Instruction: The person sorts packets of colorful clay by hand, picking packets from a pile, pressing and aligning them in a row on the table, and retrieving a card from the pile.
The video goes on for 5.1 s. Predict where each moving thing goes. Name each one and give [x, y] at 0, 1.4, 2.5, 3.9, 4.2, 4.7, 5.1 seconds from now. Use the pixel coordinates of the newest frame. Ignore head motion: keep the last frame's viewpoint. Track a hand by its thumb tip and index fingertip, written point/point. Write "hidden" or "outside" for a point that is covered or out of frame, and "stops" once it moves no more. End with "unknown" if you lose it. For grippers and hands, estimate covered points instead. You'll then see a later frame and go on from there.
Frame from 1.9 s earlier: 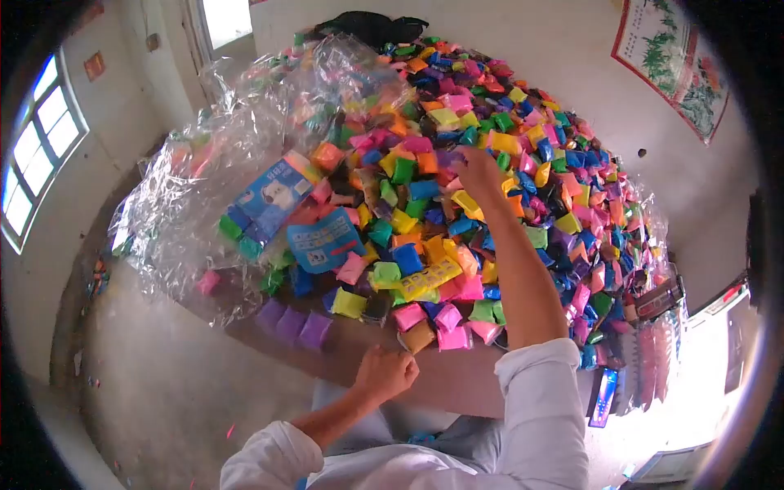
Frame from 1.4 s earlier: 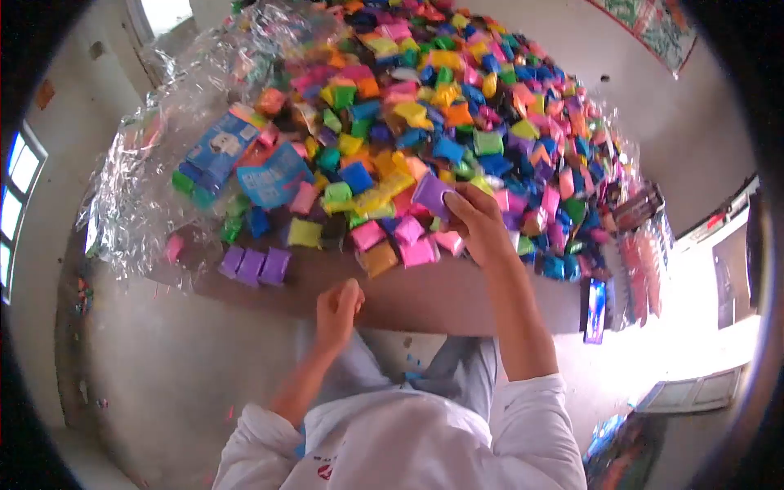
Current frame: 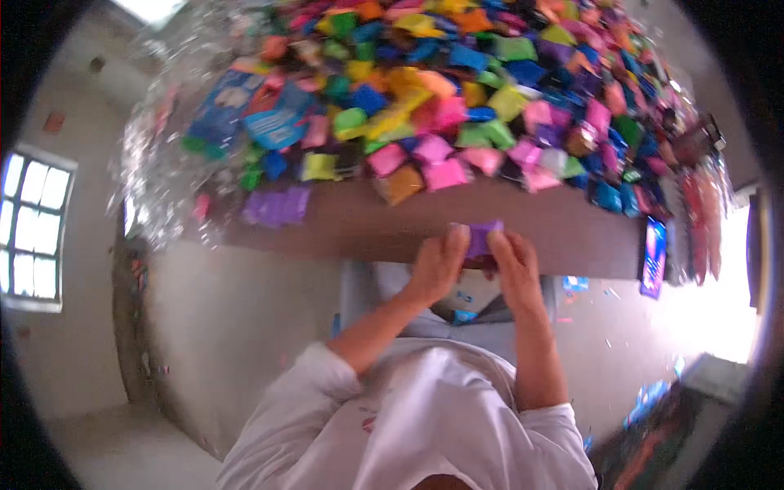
left hand: [477, 254]/[462, 246] [430, 203]/[456, 237] [467, 226]/[472, 245] [480, 232]/[476, 245] [467, 216]/[467, 236] [471, 220]/[472, 239] [482, 236]/[471, 248]
right hand: [493, 235]/[482, 245] [499, 227]/[488, 229] [479, 247]/[483, 226] [516, 237]/[512, 232] [513, 235]/[501, 239] [506, 237]/[499, 248] [493, 230]/[487, 230]

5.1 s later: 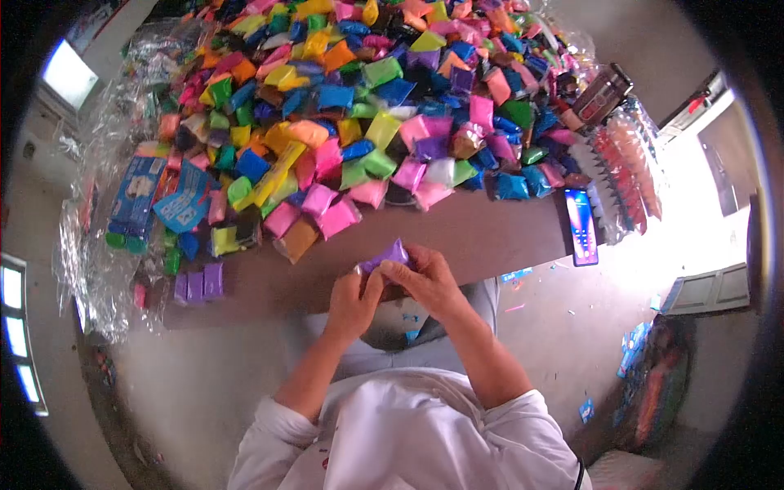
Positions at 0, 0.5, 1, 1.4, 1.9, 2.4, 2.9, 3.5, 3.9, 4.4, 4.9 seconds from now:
purple clay packet: [385, 258] [379, 272] [402, 257] [377, 274] [301, 278] [237, 280] stops
purple clay packet: hidden hidden hidden hidden hidden hidden hidden [243, 229] [364, 297] [382, 308] [377, 310]
left hand: [380, 271]/[376, 283] [382, 277]/[376, 290] [371, 285]/[375, 303] [351, 303]/[356, 325] [340, 336]/[347, 354] [356, 324]/[360, 341] [343, 325]/[351, 338] [342, 337]/[347, 350] [334, 326]/[359, 346] [391, 323]/[393, 320] [372, 313]/[379, 307]
right hand: [386, 264]/[383, 263] [393, 256]/[388, 265] [406, 233]/[412, 213] [367, 284]/[359, 248] [237, 309]/[217, 284] [250, 292]/[232, 273] [233, 204]/[229, 199] [251, 218]/[245, 214] [377, 296]/[371, 277] [397, 305]/[395, 293] [400, 301]/[395, 293]

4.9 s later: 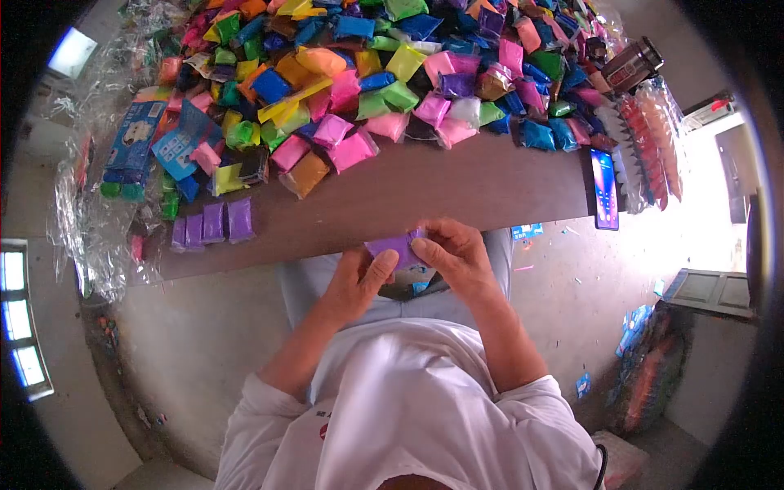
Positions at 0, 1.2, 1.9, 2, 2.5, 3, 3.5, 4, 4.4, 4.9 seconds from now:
purple clay packet: [394, 250] [410, 244] [427, 249] [416, 263] [409, 276] [408, 275] [401, 268] [398, 270] [390, 274] [396, 265]
left hand: [390, 252]/[396, 247] [390, 228]/[399, 242] [376, 227]/[397, 247] [389, 233]/[406, 252] [394, 241]/[402, 257] [394, 247]/[397, 266] [371, 250]/[375, 249] [381, 248]/[386, 265] [368, 249]/[381, 270] [372, 250]/[395, 268]
right hand: [421, 241]/[414, 232] [431, 241]/[420, 249] [449, 262]/[459, 250] [439, 267]/[450, 264] [430, 264]/[437, 266] [436, 261]/[435, 271] [421, 260]/[418, 279] [413, 255]/[414, 267] [399, 265]/[402, 279] [413, 250]/[417, 271]

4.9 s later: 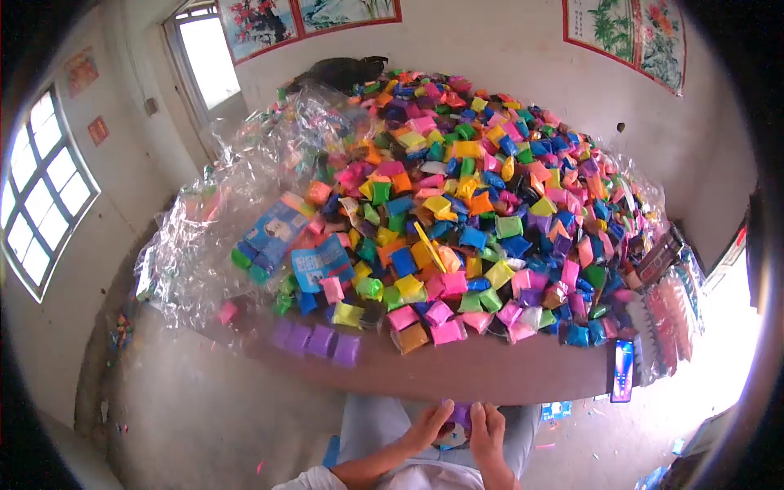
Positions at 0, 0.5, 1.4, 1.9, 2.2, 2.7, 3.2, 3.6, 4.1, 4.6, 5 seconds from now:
purple clay packet: [459, 415] [459, 413] [464, 407] [475, 409] [474, 413] [472, 410] [472, 414] [475, 411] [476, 412] [475, 416] [469, 414]
left hand: [446, 401]/[455, 418] [446, 401]/[453, 412] [454, 394]/[456, 413] [457, 399]/[462, 420] [472, 408]/[468, 424] [468, 406]/[465, 420] [466, 401]/[463, 418] [467, 396]/[466, 409] [476, 411]/[478, 415] [470, 415]/[470, 422] [463, 408]/[462, 423]
right hand: [476, 406]/[473, 422] [471, 409]/[467, 414] [472, 416]/[483, 405] [493, 407]/[485, 415] [497, 407]/[487, 422] [488, 414]/[483, 418] [487, 409]/[474, 421] [496, 407]/[480, 414] [482, 410]/[477, 411] stops

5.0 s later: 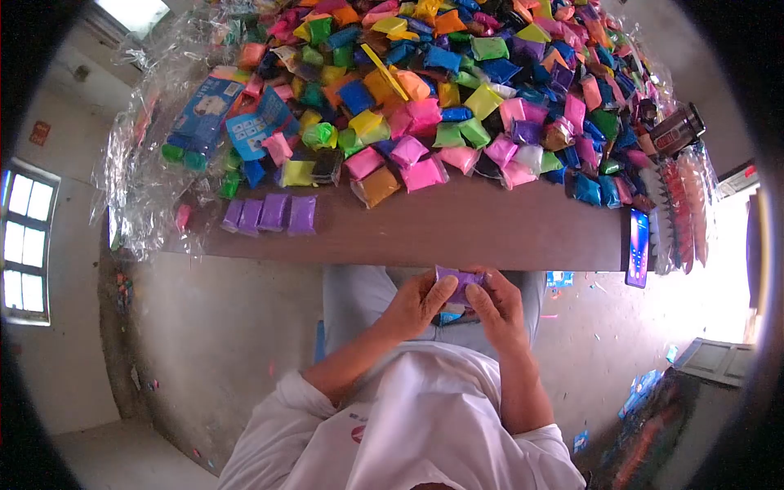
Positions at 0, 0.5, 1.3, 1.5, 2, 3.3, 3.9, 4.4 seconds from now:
left hand: [451, 278]/[453, 296] [432, 260]/[442, 290] [442, 269]/[443, 282] [443, 270]/[449, 268] [446, 274]/[443, 293] [450, 277]/[453, 281] stops
right hand: [473, 286]/[466, 275] [452, 299]/[459, 272] [468, 274]/[458, 282] [472, 270]/[465, 277] [472, 269]/[467, 286] [479, 279]/[473, 296] [475, 282]/[467, 289] [479, 272]/[470, 289]

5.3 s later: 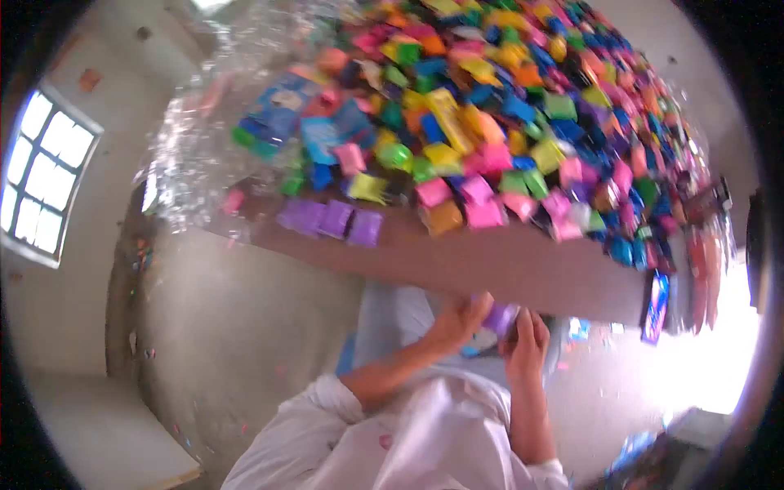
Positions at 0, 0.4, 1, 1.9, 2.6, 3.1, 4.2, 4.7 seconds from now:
purple clay packet: [497, 317] [483, 309] [498, 311] [512, 322] [512, 319] [507, 311] [380, 230] [382, 231]
left hand: [487, 298]/[488, 308] [476, 293]/[477, 310] [495, 297]/[491, 309] [514, 297]/[509, 307] [518, 318]/[503, 331] [506, 308]/[497, 326] [460, 303]/[457, 318] [471, 317]/[462, 330]
right hand: [524, 309]/[514, 326] [525, 315]/[512, 319] [528, 316]/[516, 321] [527, 332]/[533, 312] [524, 326]/[515, 336] [514, 325]/[508, 328] [380, 250]/[383, 231] [522, 307]/[520, 301]

